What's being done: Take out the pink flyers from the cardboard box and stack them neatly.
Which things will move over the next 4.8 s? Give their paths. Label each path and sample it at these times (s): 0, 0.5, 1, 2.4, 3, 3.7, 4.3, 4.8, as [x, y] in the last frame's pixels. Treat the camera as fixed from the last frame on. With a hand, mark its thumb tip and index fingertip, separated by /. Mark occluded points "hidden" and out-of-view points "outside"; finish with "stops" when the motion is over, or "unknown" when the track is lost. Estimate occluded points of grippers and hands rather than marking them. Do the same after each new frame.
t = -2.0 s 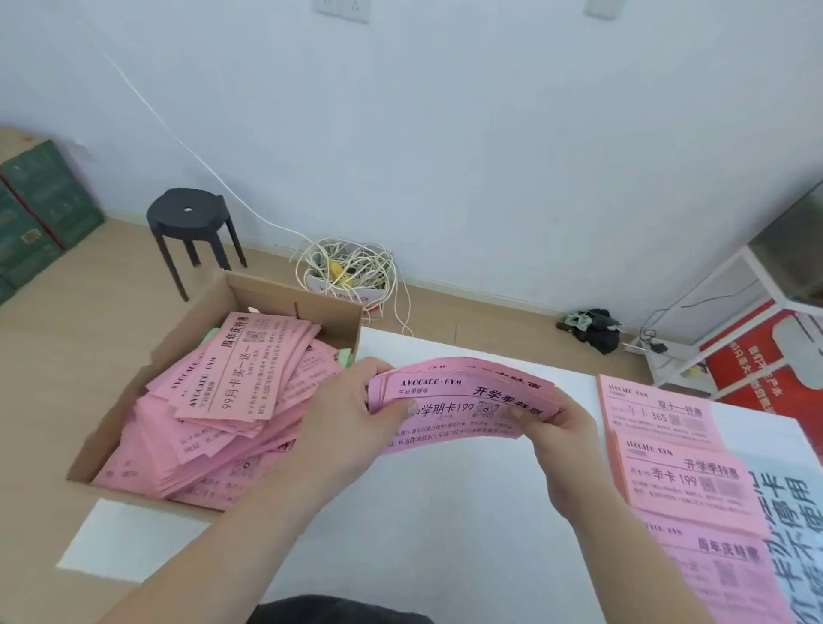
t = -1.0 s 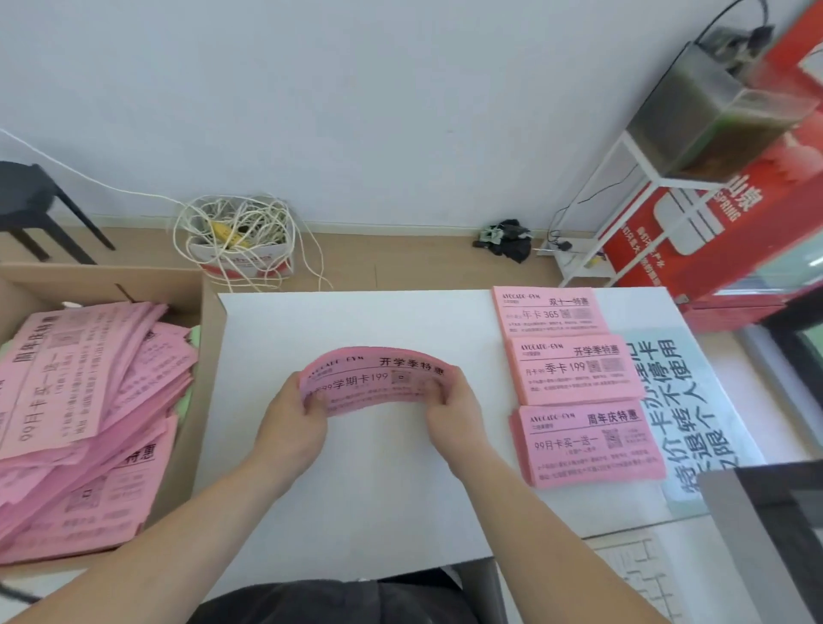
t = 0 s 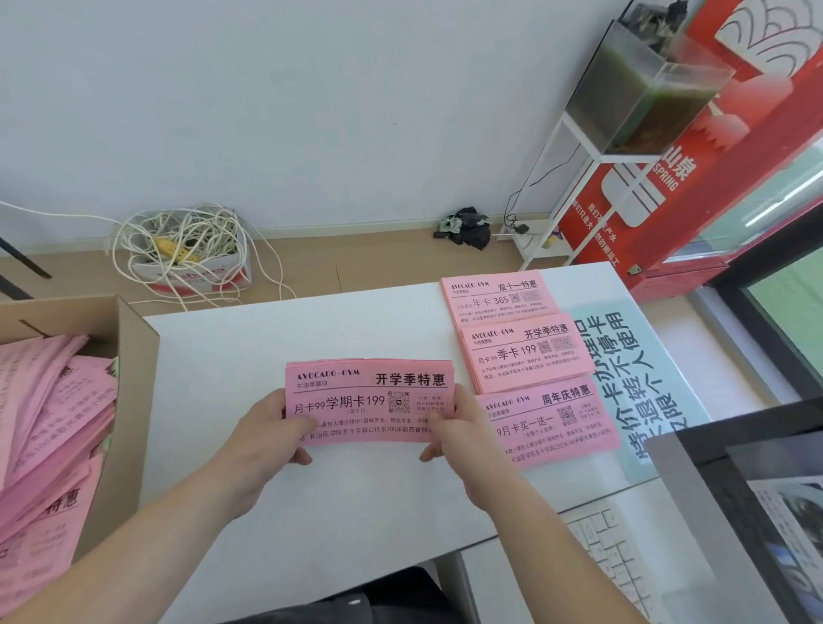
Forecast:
bunch of pink back-to-school flyers: [369, 401] [511, 345] [531, 349] [524, 348] stops
bunch of pink anniversary flyers: [19, 392] [19, 392] [19, 392] [19, 392] [68, 408] [135, 378] [348, 386] [352, 384]
left hand: [308, 421]/[325, 403] [455, 362]/[478, 359] [479, 366]/[461, 357] [18, 398]/[31, 390] outside outside [246, 407]/[271, 385] [267, 423]/[281, 382]
right hand: [436, 419]/[423, 400] [568, 353]/[566, 324] [585, 353]/[597, 324] [98, 358]/[73, 357] outside [110, 359]/[96, 289] [380, 394]/[380, 377] [378, 406]/[384, 378]

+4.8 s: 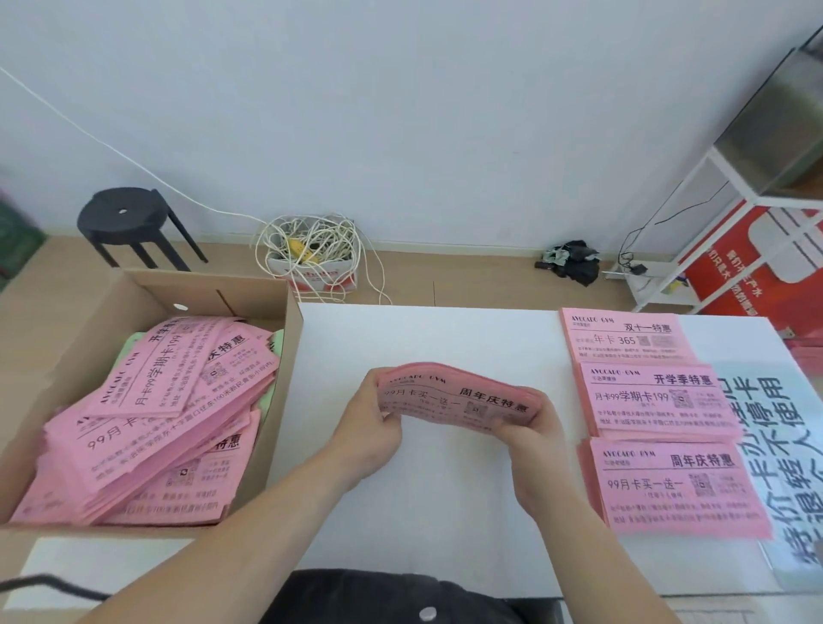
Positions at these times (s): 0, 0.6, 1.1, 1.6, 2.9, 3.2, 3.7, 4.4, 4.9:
bunch of pink anniversary flyers: [457, 398] [430, 417] [408, 411] [396, 400] [402, 411] [419, 416] [416, 421] [471, 411] [610, 354]
left hand: [386, 415]/[403, 380] [372, 414]/[377, 386] [363, 436]/[364, 374] [395, 479]/[418, 455] [359, 405]/[360, 403] [396, 409]/[386, 401] [368, 421]/[384, 400] [415, 418]/[417, 398] [539, 369]/[565, 349]
right hand: [492, 424]/[501, 397] [475, 415]/[497, 381] [420, 426]/[425, 450] [416, 407]/[428, 461] [447, 450]/[418, 420] [454, 438]/[433, 418] [466, 435]/[451, 406] [522, 425]/[514, 404] [658, 367]/[653, 337]

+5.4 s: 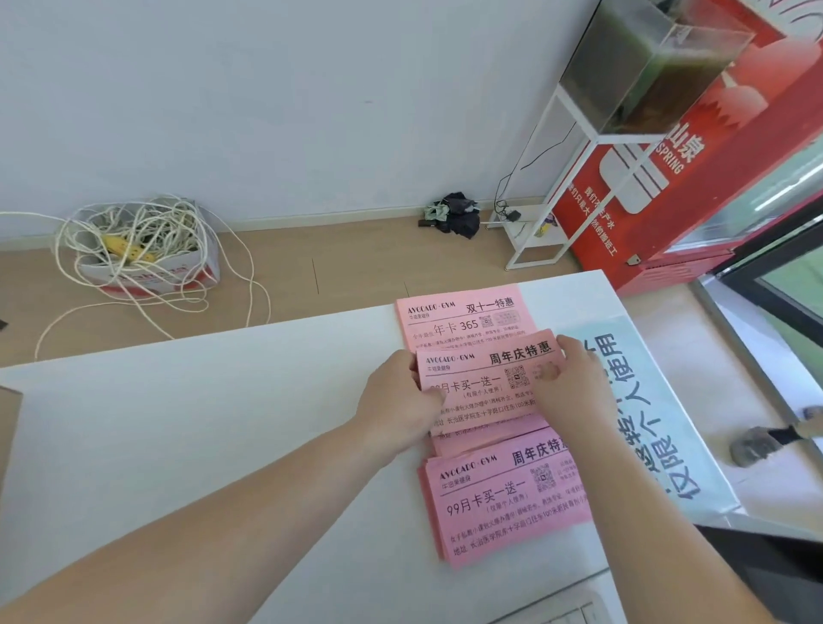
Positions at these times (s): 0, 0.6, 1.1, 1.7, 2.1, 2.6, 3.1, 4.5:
bunch of pink anniversary flyers: [491, 381] [492, 388] [486, 390] [492, 398] [493, 398] [478, 402] [494, 399] [494, 399]
left hand: [439, 388]/[435, 372] [448, 435]/[455, 390] [439, 402]/[428, 347] [470, 459]/[434, 359] [467, 445]/[445, 371] [452, 451]/[428, 384] outside outside
right hand: [548, 371]/[556, 338] [549, 368]/[562, 345] [527, 346]/[527, 324] [526, 354]/[548, 329] [559, 401]/[552, 355] [514, 379]/[515, 341] outside outside

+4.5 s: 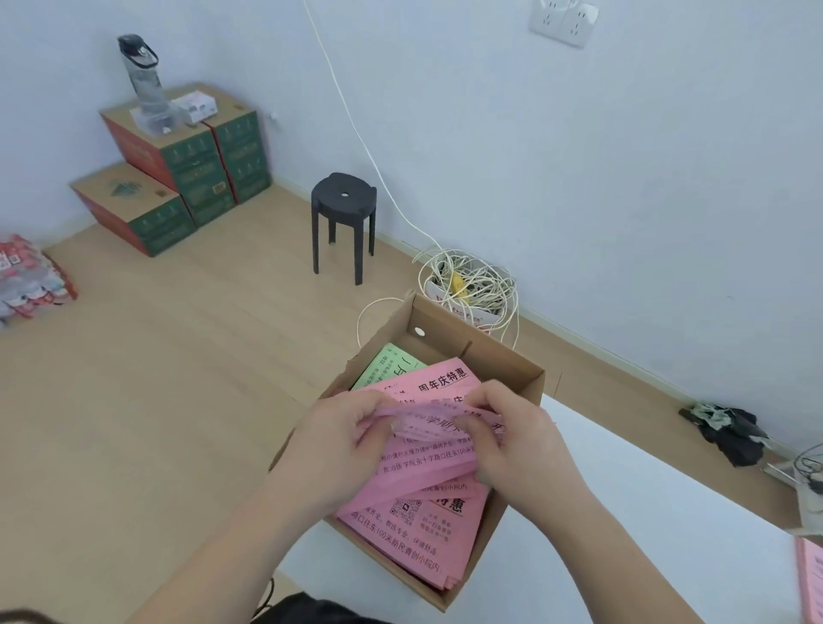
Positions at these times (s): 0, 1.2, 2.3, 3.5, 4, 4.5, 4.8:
bunch of pink back-to-school flyers: [431, 419] [505, 396] [691, 569] outside outside outside outside
left hand: [395, 418]/[404, 420] [396, 356]/[421, 368] [605, 529]/[616, 513] [635, 571]/[662, 576] outside outside outside
right hand: [462, 415]/[466, 416] [550, 383]/[537, 372] [758, 611]/[733, 588] outside outside outside outside

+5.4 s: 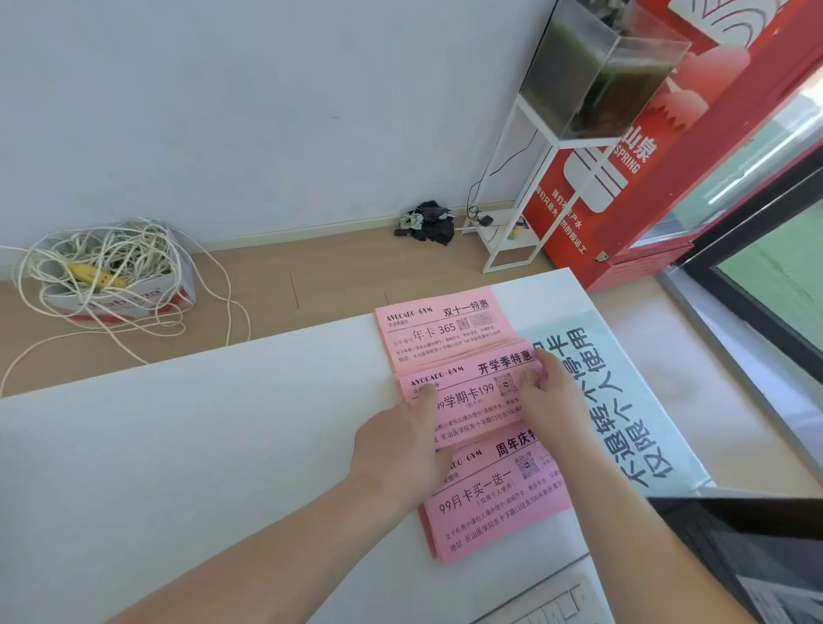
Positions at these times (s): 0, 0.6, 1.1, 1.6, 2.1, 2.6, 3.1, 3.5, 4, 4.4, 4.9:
left hand: [452, 440]/[434, 384] [159, 473]/[173, 453] outside outside outside outside outside outside outside outside outside
right hand: [531, 374]/[535, 344] [186, 406]/[184, 394] outside outside outside outside outside outside outside outside outside

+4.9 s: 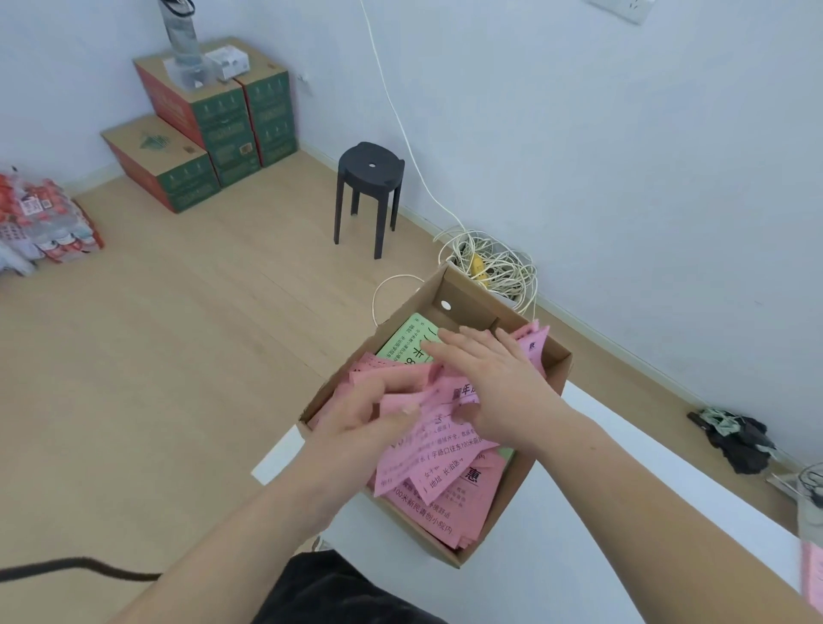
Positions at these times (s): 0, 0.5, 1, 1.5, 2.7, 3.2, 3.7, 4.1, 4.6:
bunch of pink anniversary flyers: [444, 418] [463, 421] [634, 442] [664, 523] [682, 548] [649, 591] [661, 583] [697, 563] [682, 555]
left hand: [414, 404]/[434, 383] [473, 481]/[457, 393] [590, 415]/[625, 410] [636, 518]/[661, 519] [639, 529]/[630, 521] [601, 545]/[607, 508] [609, 539]/[625, 518] [625, 532]/[625, 519] [611, 530]/[618, 519]
right hand: [455, 411]/[421, 352] [481, 391]/[469, 382] [691, 450]/[692, 444] [740, 567]/[718, 537] [724, 580]/[750, 552] [693, 579]/[716, 562] outside/[708, 620] [765, 622]/[789, 614] [727, 622]/[747, 602]

